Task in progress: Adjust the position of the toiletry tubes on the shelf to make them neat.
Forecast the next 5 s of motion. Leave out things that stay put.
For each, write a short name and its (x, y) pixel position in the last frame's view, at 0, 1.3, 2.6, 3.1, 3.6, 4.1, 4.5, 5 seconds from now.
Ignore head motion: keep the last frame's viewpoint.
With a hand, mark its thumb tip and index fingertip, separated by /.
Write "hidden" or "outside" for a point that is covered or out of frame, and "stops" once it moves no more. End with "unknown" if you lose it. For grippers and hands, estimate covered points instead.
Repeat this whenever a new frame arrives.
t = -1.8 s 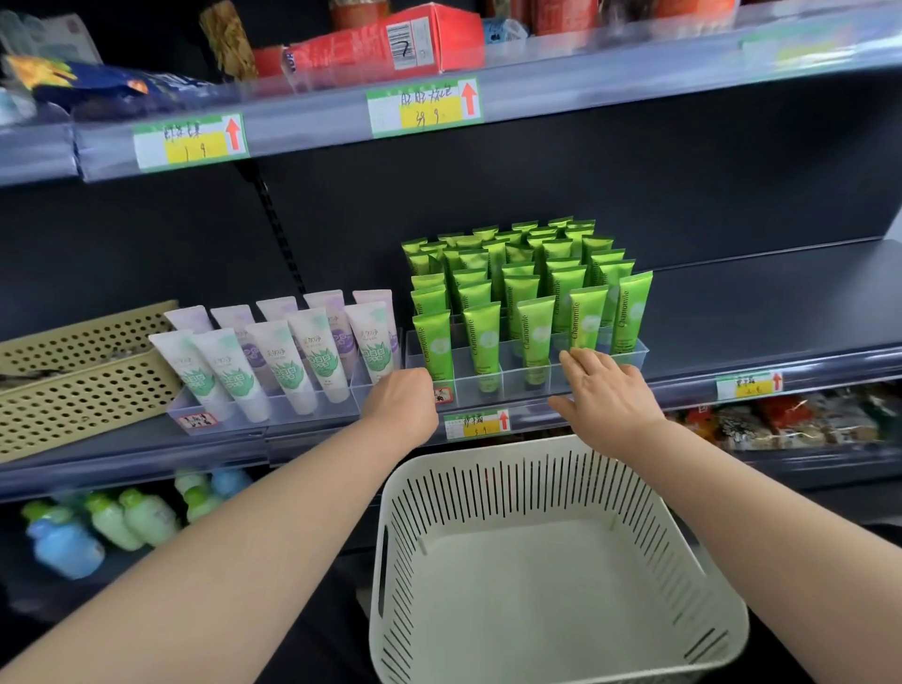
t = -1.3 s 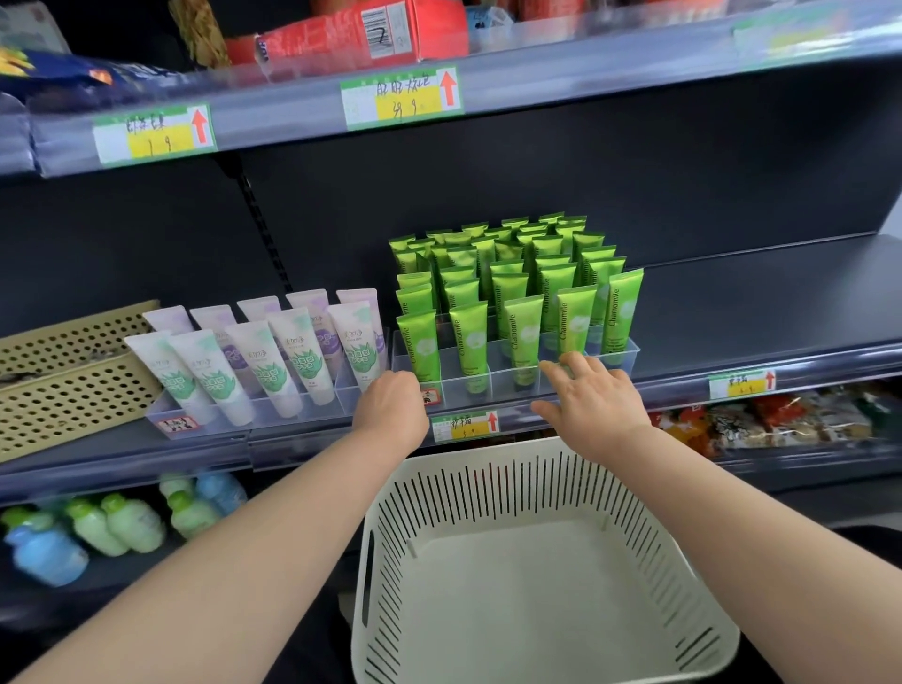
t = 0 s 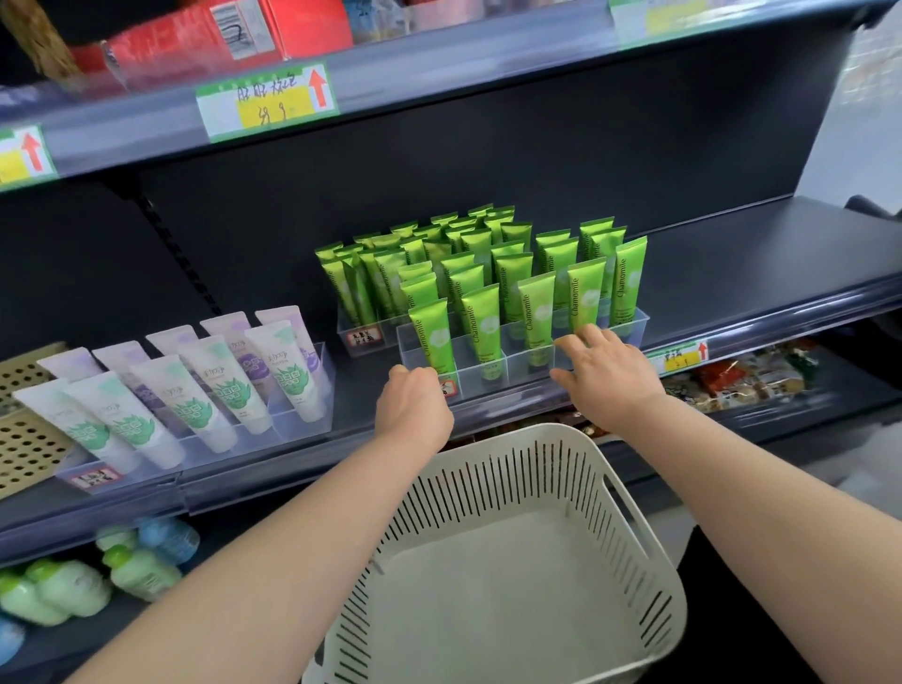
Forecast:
clear tray of green tubes with dark lettering: (521, 331) (607, 304) (656, 285) (675, 292) stops
clear tray of green tubes with pale circles: (402, 289) (402, 289) (402, 289) (402, 289) (427, 279) (428, 284) (429, 284) (422, 289)
green tube: hidden (476, 263) (476, 263) (476, 263) (476, 263) (476, 263) (459, 262) (482, 333)
left hand: (425, 401)/(430, 381) (537, 360)/(534, 348) (581, 347)/(560, 316) (431, 361)/(411, 327) (418, 340)/(404, 304) (407, 347)/(399, 306) (398, 351)/(396, 305) (404, 350)/(389, 312)
right hand: (549, 364)/(558, 338) (652, 331)/(663, 310) (637, 321)/(662, 312) (481, 345)/(494, 317) (469, 322)/(483, 282) (460, 321)/(478, 284) (449, 321)/(469, 287) (446, 328)/(462, 298)

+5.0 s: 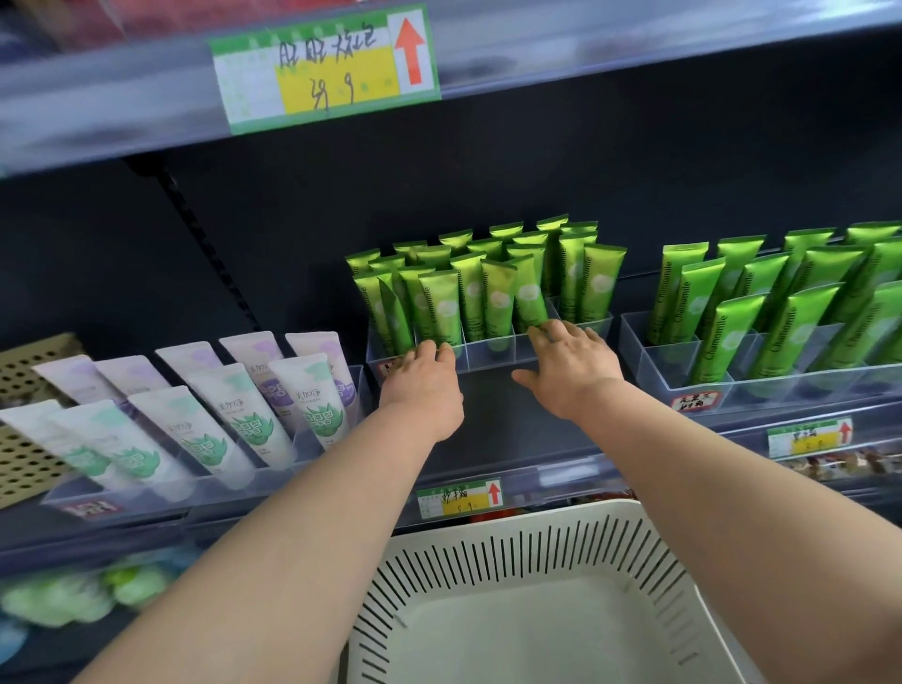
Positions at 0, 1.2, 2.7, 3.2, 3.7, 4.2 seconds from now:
clear tray of green tubes with pale circles: (488, 316) (506, 379) (510, 396) stops
left hand: (457, 386)/(442, 335) (507, 482)/(456, 409) (614, 302)/(614, 276) (624, 292)/(618, 294) (624, 260)/(619, 274) (586, 263)/(596, 264)
right hand: (511, 365)/(532, 327) (533, 444)/(559, 391) (678, 345)/(682, 298) (683, 339)/(661, 331) (678, 297)/(661, 300) (671, 307)/(661, 294)

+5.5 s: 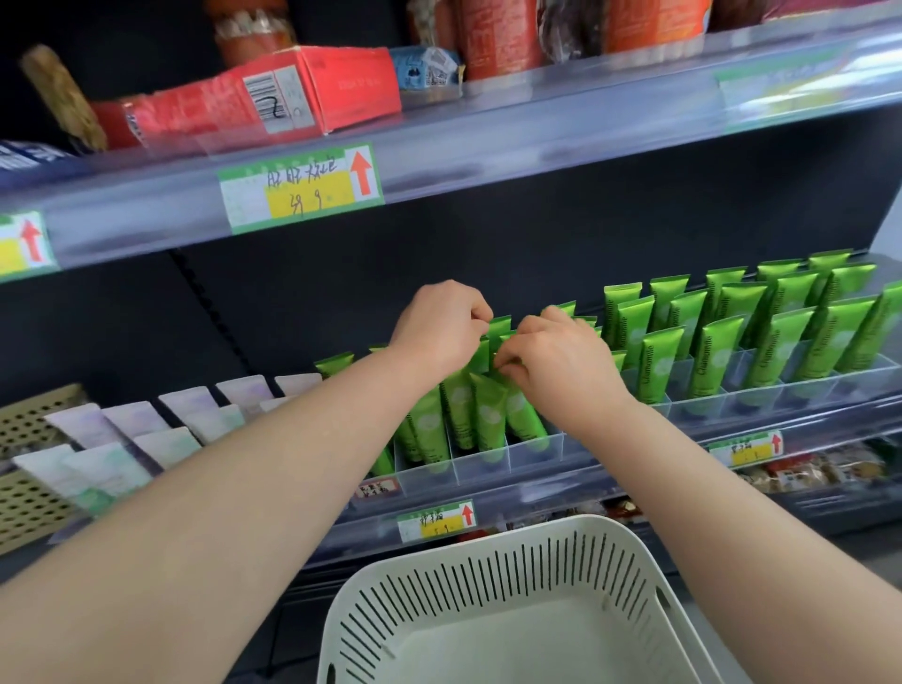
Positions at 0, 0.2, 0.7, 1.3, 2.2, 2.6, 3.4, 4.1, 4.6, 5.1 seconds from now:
green tube: (521, 412) (539, 401) (548, 403) (538, 409) stops
left hand: (479, 318)/(491, 320) (480, 320)/(492, 323) (519, 342)/(521, 346) (492, 305)/(497, 301) (518, 296)/(520, 299) (549, 303)/(554, 297) (525, 289)/(535, 289) (451, 326)/(456, 327) (451, 365)/(451, 361) (470, 353)/(470, 357)
right hand: (508, 369)/(502, 372) (555, 361)/(552, 361) (557, 370)/(553, 377) (548, 346)/(548, 323) (548, 347)/(552, 324) (585, 351)/(595, 326) (569, 350)/(575, 320) (500, 371)/(481, 370) (483, 376)/(478, 361) (492, 374)/(494, 340)

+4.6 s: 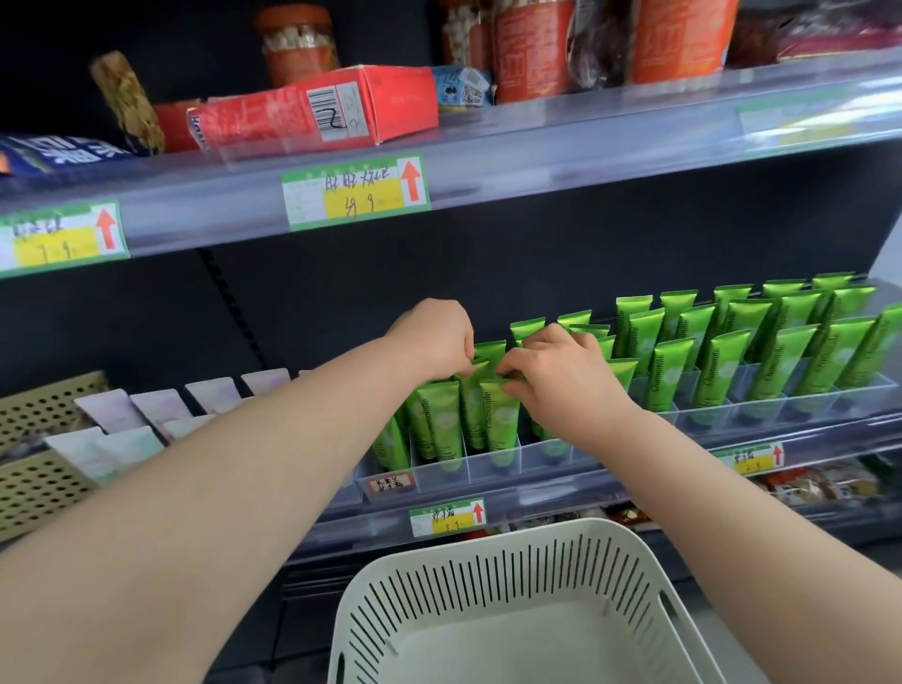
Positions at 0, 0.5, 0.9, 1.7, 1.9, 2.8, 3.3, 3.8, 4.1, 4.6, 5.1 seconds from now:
left hand: (470, 366)/(470, 362) (488, 355)/(488, 359) (452, 326)/(464, 322) (467, 324)/(482, 323) (475, 325)/(489, 325) (445, 325)/(471, 312) (416, 340)/(426, 327) (401, 345)/(417, 338) (418, 378)/(424, 366) (432, 367)/(431, 366) (404, 338)/(414, 343)
right hand: (502, 376)/(496, 362) (511, 375)/(513, 344) (505, 370)/(512, 330) (514, 366)/(520, 330) (514, 365)/(520, 331) (508, 372)/(515, 338) (455, 384)/(449, 360) (446, 387)/(440, 387) (440, 393)/(445, 369) (451, 390)/(453, 354) (440, 373)/(457, 350)

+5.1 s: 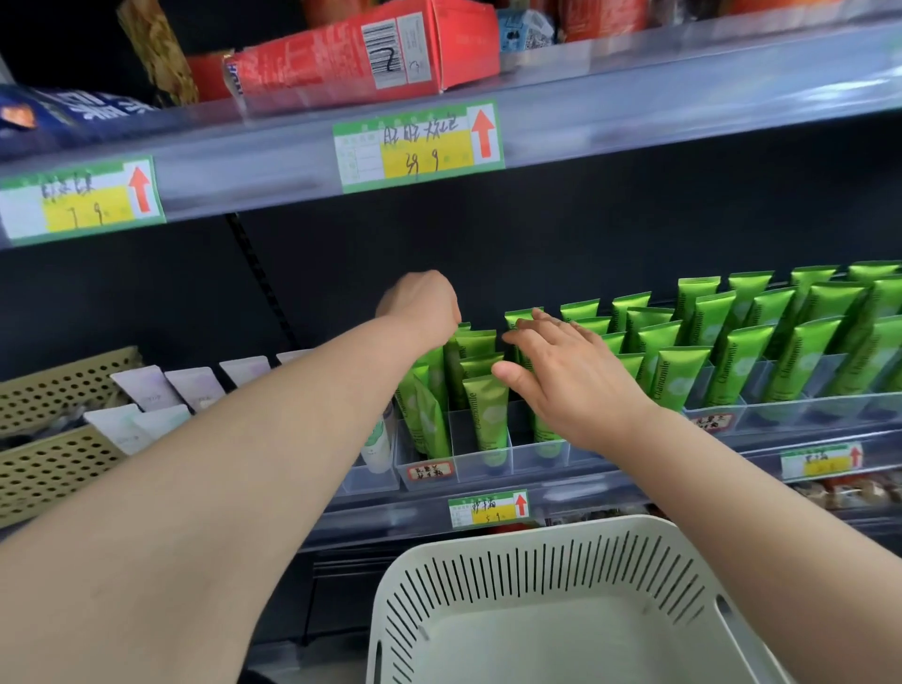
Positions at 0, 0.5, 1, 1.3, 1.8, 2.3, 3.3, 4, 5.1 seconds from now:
white tube with green leaf print: (376, 446) (376, 446) (376, 446) (376, 446) (376, 446) (376, 446) (376, 446) (376, 446) (341, 424)
left hand: (445, 319)/(457, 324) (473, 309)/(479, 309) (479, 336)/(483, 330) (478, 336)/(480, 334) (403, 330)/(407, 320) (396, 340)/(411, 331) (430, 350)/(425, 353) (417, 318)/(427, 317) (298, 344)/(306, 331)
right hand: (494, 359)/(506, 333) (501, 354)/(511, 332) (527, 347)/(506, 327) (517, 341)/(501, 323) (421, 382)/(440, 378) (468, 408)/(448, 403) (442, 386)/(445, 341) (464, 358)/(463, 336) (350, 374)/(343, 354)

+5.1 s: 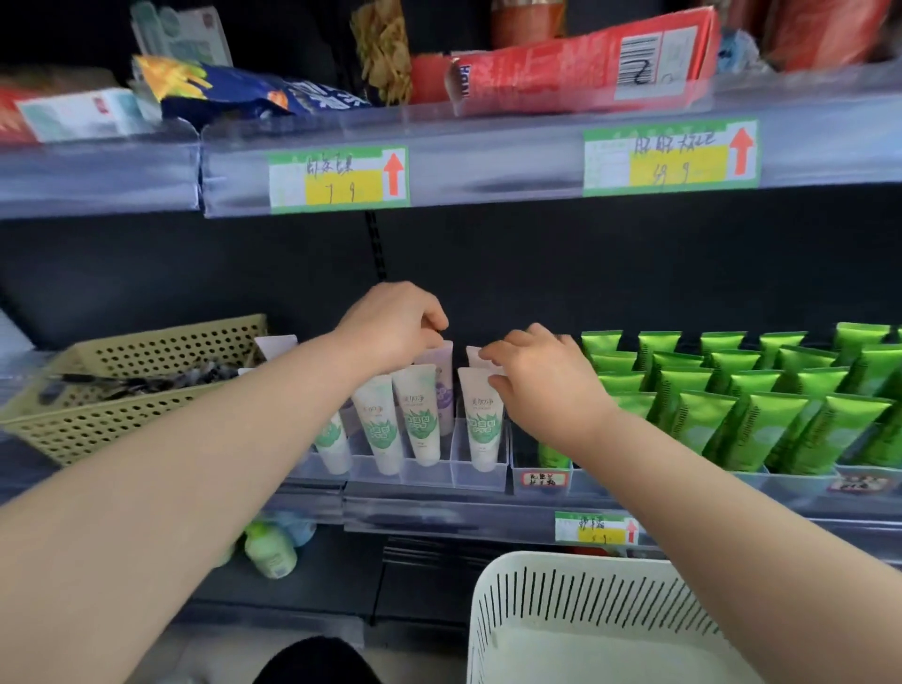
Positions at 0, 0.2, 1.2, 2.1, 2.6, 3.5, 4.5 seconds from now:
white tube with green leaf print: (482, 417) (481, 418) (470, 433) stops
white tube with green leaf print: (330, 439) (330, 439) (330, 439) (317, 430) (312, 427) (314, 426) hidden
white tube with green leaf print: hidden hidden hidden (271, 430) (274, 418) (254, 435) hidden
left hand: (439, 334)/(445, 322) (425, 351)/(429, 353) (408, 353)/(412, 356) (307, 384)/(312, 385) (246, 376)/(260, 381) (335, 341)/(346, 339) (428, 340)/(432, 335)
right hand: (492, 371)/(482, 350) (487, 367)/(487, 368) (439, 368)/(441, 352) (354, 376)/(357, 374) (326, 377)/(325, 358) (431, 342)/(397, 320) (484, 336)/(476, 333)

